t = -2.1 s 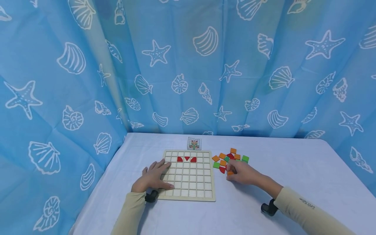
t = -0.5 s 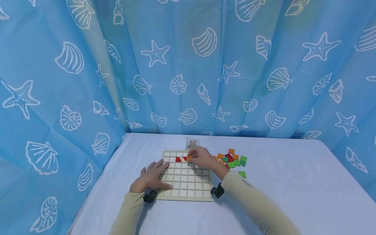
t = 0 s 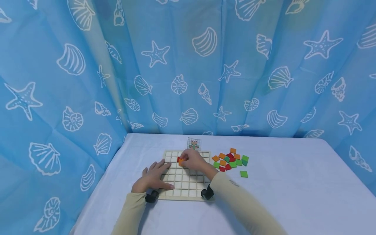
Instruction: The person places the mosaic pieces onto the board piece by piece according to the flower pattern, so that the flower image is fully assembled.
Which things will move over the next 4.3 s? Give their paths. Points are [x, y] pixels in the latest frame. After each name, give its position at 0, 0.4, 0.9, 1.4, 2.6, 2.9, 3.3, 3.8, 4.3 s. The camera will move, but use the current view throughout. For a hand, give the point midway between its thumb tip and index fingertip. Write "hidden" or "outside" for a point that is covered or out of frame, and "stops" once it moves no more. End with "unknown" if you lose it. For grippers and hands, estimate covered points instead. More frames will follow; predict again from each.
right hand: [184, 160] [183, 161] [183, 163] [183, 163] [212, 153] [220, 149] [229, 146] [232, 147] [234, 147]

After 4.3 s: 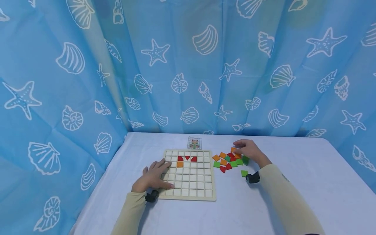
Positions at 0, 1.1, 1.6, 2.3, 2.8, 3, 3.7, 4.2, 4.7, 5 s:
orange square tile: [233, 149] [236, 148] [235, 142] [213, 146] [200, 151] [196, 153] [189, 159] [187, 162] stops
right hand: [234, 146] [236, 146] [234, 142] [214, 144] [202, 149] [198, 151] [192, 156] [190, 160] [189, 161] [187, 158]

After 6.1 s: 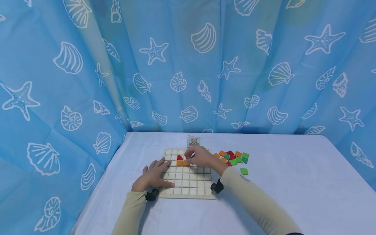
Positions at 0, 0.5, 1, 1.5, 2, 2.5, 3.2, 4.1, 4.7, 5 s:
orange square tile: [216, 155] [216, 155] [216, 155] [216, 155] [215, 157] [217, 155] [217, 154] [213, 148] [204, 151] [195, 154]
right hand: [188, 157] [205, 150] [219, 146] [217, 150] [215, 153] [218, 152] [217, 152] [212, 147] [204, 149] [197, 153]

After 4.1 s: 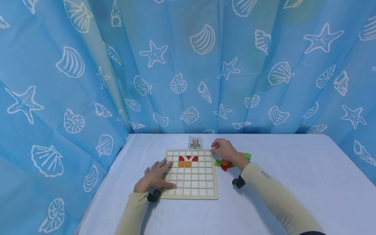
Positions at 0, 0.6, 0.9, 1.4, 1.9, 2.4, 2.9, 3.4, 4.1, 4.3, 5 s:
orange square tile: [214, 149] [205, 151] [196, 154] [195, 161] [194, 164] stops
right hand: [213, 148] [205, 150] [198, 153] [197, 158] [197, 161] [197, 162] [197, 162] [198, 161] [213, 154] [216, 154] [234, 148]

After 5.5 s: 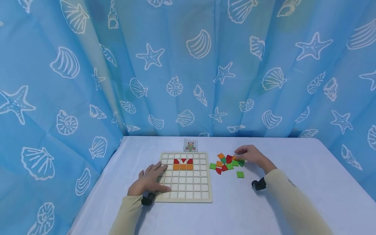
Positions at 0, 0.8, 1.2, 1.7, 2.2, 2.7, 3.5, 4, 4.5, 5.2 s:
orange square tile: [236, 158] [235, 157] [234, 155] [235, 152] [229, 148] [216, 149] [199, 157] [186, 166] [183, 171] [182, 173]
right hand: [236, 153] [235, 155] [235, 155] [234, 150] [229, 147] [217, 148] [199, 155] [189, 163] [185, 167] [185, 172]

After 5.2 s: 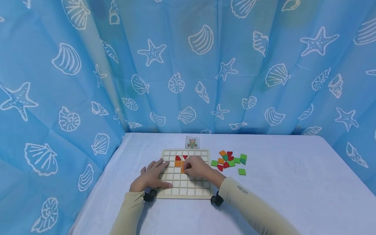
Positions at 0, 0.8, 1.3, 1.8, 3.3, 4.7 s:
right hand: [187, 169] [188, 165] [199, 160] [211, 154] [226, 155] [226, 156]

